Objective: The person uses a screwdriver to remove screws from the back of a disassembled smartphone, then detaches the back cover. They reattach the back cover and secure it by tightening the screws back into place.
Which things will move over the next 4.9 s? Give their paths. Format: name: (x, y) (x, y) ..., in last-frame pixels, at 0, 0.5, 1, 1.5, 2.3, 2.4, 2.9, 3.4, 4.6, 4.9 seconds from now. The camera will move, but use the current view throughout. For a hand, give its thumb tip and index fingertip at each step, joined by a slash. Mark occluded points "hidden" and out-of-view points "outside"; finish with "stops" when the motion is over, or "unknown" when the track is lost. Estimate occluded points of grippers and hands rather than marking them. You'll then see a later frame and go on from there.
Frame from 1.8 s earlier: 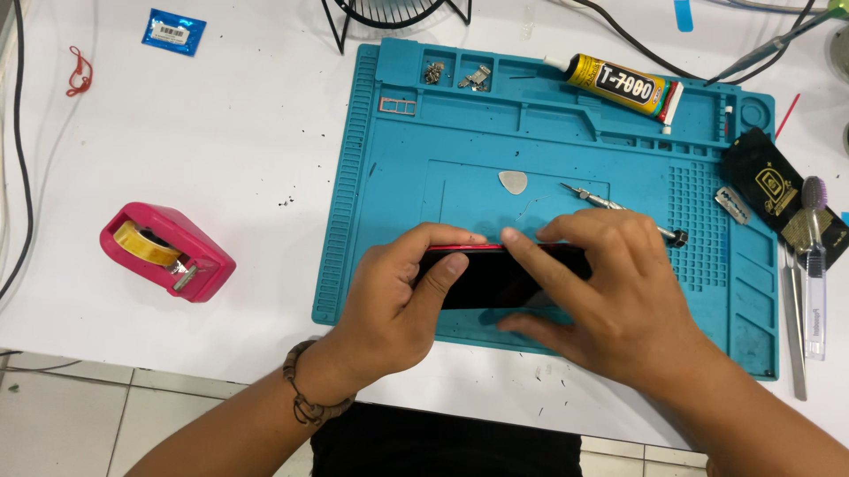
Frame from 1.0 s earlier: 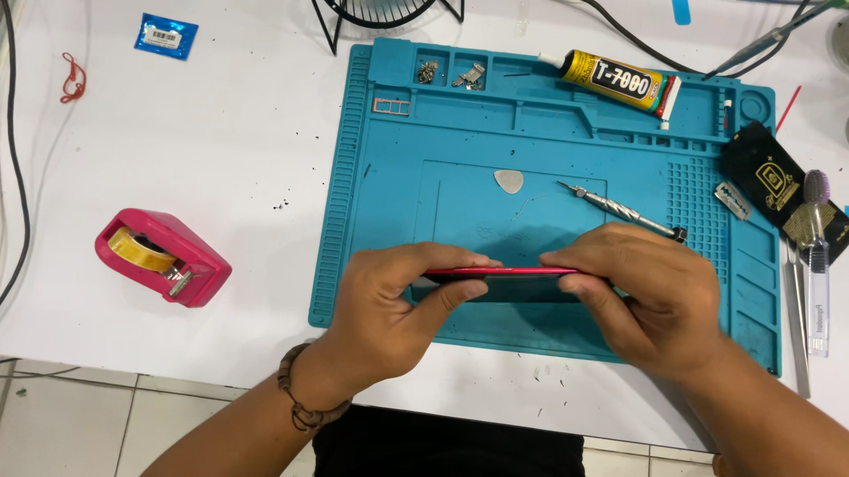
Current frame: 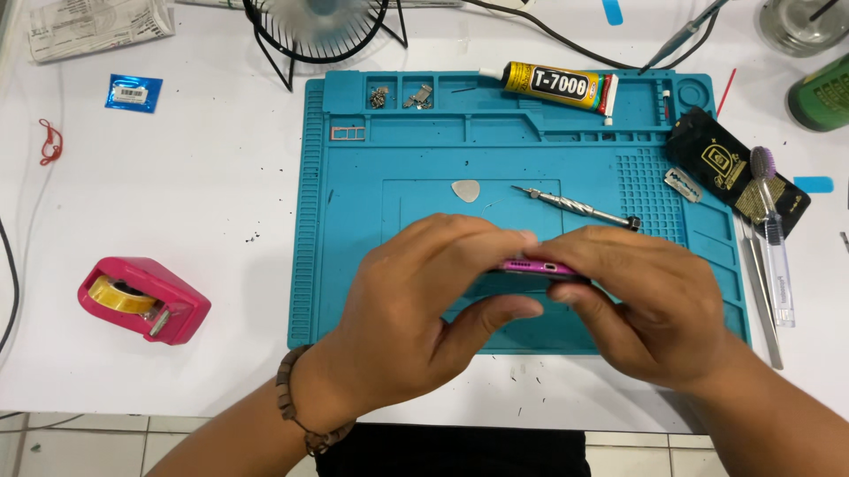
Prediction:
black smartphone body: (525, 276) (520, 306) hidden hidden (493, 292) (492, 294) (491, 254) (563, 238) (554, 207) (552, 209)
red-pink phone back cover: (525, 266) (520, 298) (509, 314) (488, 301) (488, 284) (489, 286) (482, 234) (524, 230) (512, 209) (511, 210)
left hand: (535, 310)/(531, 246) (491, 313)/(491, 286) (514, 323)/(490, 314) (477, 308)/(477, 298) (483, 298)/(482, 284) (481, 294)/(483, 288) (448, 258)/(450, 243) (521, 288)/(545, 257) (510, 259)/(530, 253) (507, 261)/(522, 258)
right hand: (558, 288)/(539, 255) (532, 316)/(515, 267) (507, 322)/(500, 290) (492, 310)/(495, 285) (496, 295)/(488, 278) (493, 297)/(489, 282) (538, 265)/(556, 160) (574, 199)/(583, 145) (526, 240)/(561, 155) (526, 243)/(557, 159)

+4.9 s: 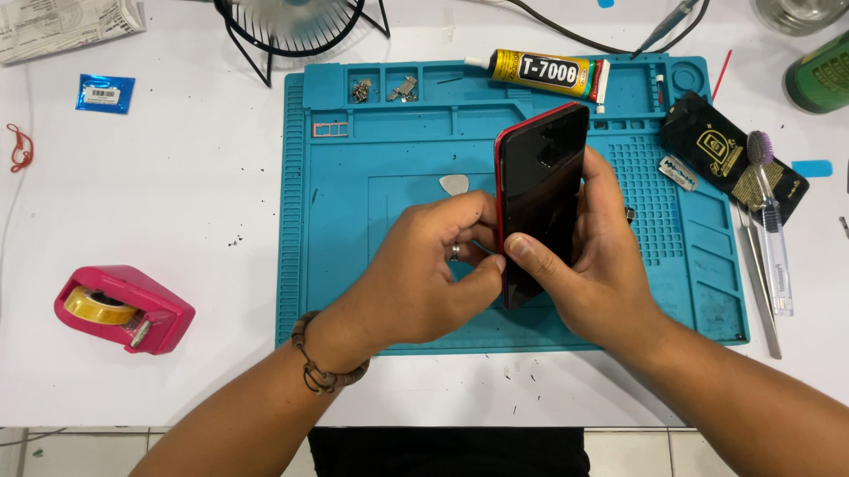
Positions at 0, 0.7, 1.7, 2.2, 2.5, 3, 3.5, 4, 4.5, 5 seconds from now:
black smartphone body: (541, 203) (536, 205) (592, 184) (617, 190) (596, 192) (579, 181) (573, 170) (563, 175) (543, 177) (542, 177)
red-pink phone back cover: (499, 205) (491, 207) (552, 187) (599, 179) (566, 164) (523, 156) (508, 162) (489, 175) (452, 187) (405, 161)
left hand: (496, 259)/(510, 255) (492, 261)/(512, 251) (504, 302)/(543, 245) (523, 294)/(552, 221) (511, 282)/(526, 213) (496, 279)/(502, 208) (496, 284)/(492, 203) (474, 248)/(460, 164) (428, 217)/(424, 153) (384, 196)/(373, 134)
right hand: (515, 239)/(546, 149) (504, 244)/(541, 151) (536, 217)/(583, 163) (623, 199)/(565, 141) (633, 191)/(540, 141) (637, 173)/(534, 132) (636, 159)/(521, 131) (616, 174)/(526, 149) (599, 165)/(520, 145) (605, 176)/(511, 148)

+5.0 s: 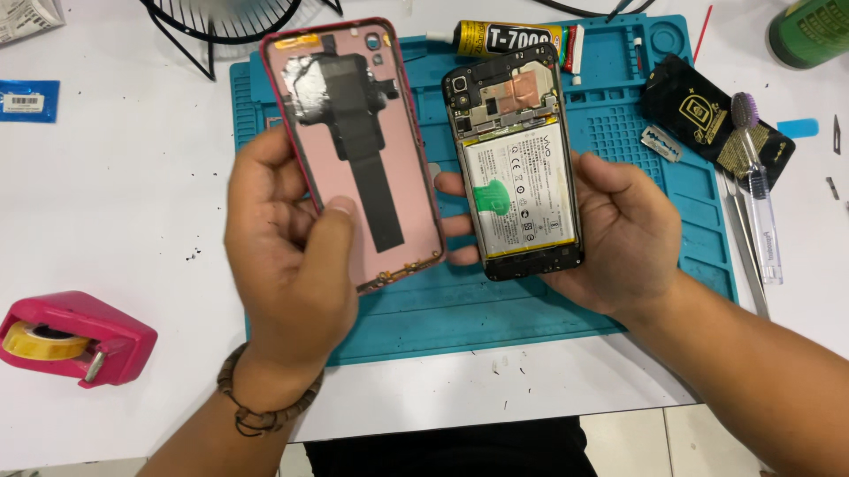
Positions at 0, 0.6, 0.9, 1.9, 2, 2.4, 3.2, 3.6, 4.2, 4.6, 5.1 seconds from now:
black smartphone body: (512, 164) (514, 182) (479, 207) (436, 221) (435, 224) (435, 242) (438, 257) (430, 253) (415, 240) (399, 221) (422, 206)
red-pink phone back cover: (354, 159) (410, 226) (375, 174) (375, 174) (375, 174) (375, 174) (375, 174) (375, 174) hidden hidden hidden
left hand: (335, 200)/(315, 131) (388, 222)/(395, 168) (466, 227)/(463, 171) (419, 223)/(426, 188) (419, 223)/(426, 192) (421, 224)/(440, 182) (428, 227)/(450, 197) (420, 221)/(443, 192) (402, 207)/(423, 188) (386, 191)/(400, 172) (409, 201)/(415, 172)
right hand: (579, 158)/(476, 134) (573, 187)/(496, 150) (538, 210)/(473, 190) (476, 283)/(478, 262) (473, 283)/(478, 264) (522, 324)/(536, 298) (484, 356)/(528, 305) (473, 368)/(518, 318) (455, 407)/(498, 355) (453, 442)/(489, 381) (482, 247)/(451, 200)

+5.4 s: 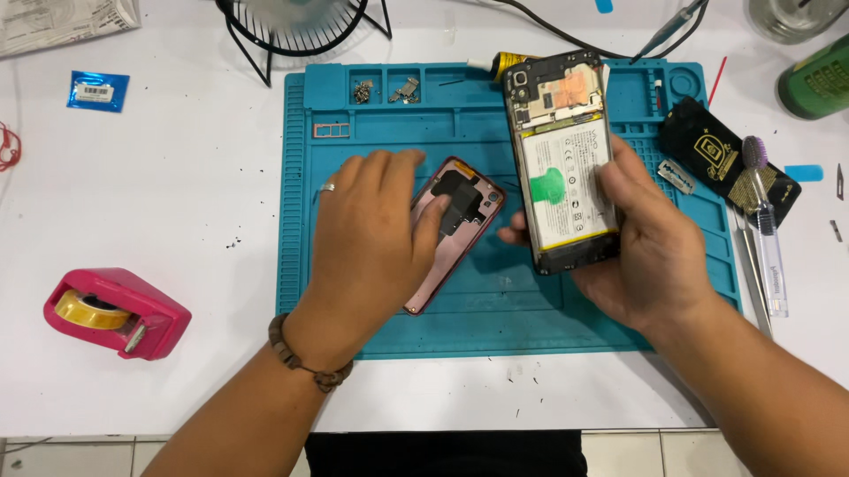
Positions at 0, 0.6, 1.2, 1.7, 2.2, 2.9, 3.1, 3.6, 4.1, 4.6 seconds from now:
black smartphone body: (562, 163) (558, 157) (560, 170) (534, 208) (510, 215) (493, 226) (494, 229) (503, 219) (498, 230) (508, 236)
red-pink phone back cover: (444, 232) (431, 227) (454, 209) (459, 232) (478, 256) (449, 256) (449, 259) (426, 191) (477, 187) (506, 204)
left hand: (439, 199)/(423, 164) (408, 187)/(407, 135) (415, 211)/(400, 122) (420, 193)/(407, 152) (420, 178)/(449, 158) (417, 163)/(449, 163) (429, 181)/(449, 168) (450, 209)/(469, 168) (451, 200)/(471, 188) (462, 214)/(485, 200)
right hand: (605, 167)/(566, 120) (620, 167)/(554, 124) (615, 196)/(540, 138) (559, 238)/(529, 167) (510, 268)/(514, 179) (495, 282)/(495, 196) (497, 280)/(493, 204) (497, 263)/(488, 210) (485, 262)/(479, 230) (572, 210)/(552, 203)

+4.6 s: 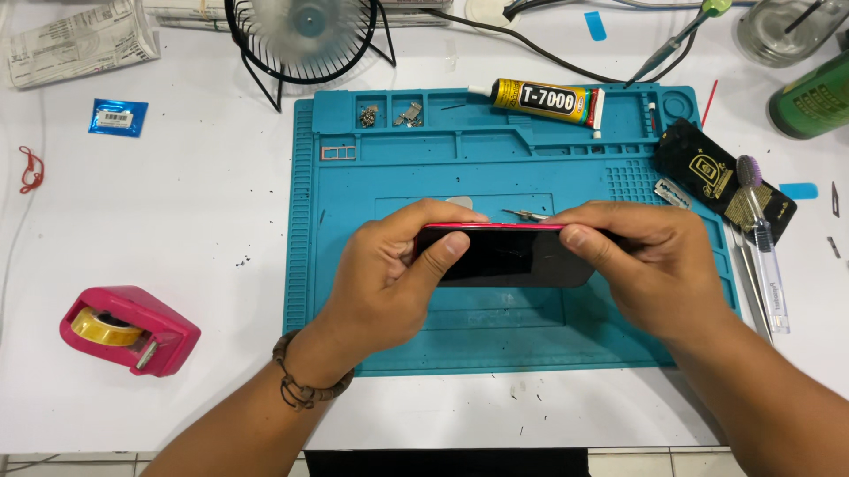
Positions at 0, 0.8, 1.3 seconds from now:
black smartphone body: (507, 257) (523, 285) (534, 284)
red-pink phone back cover: (504, 227) (523, 275) (534, 278)
left hand: (462, 237)/(483, 223) (503, 285)/(503, 273) (520, 286)/(524, 268)
right hand: (568, 231)/(549, 224) (534, 311)/(536, 246) (553, 293)/(540, 263)

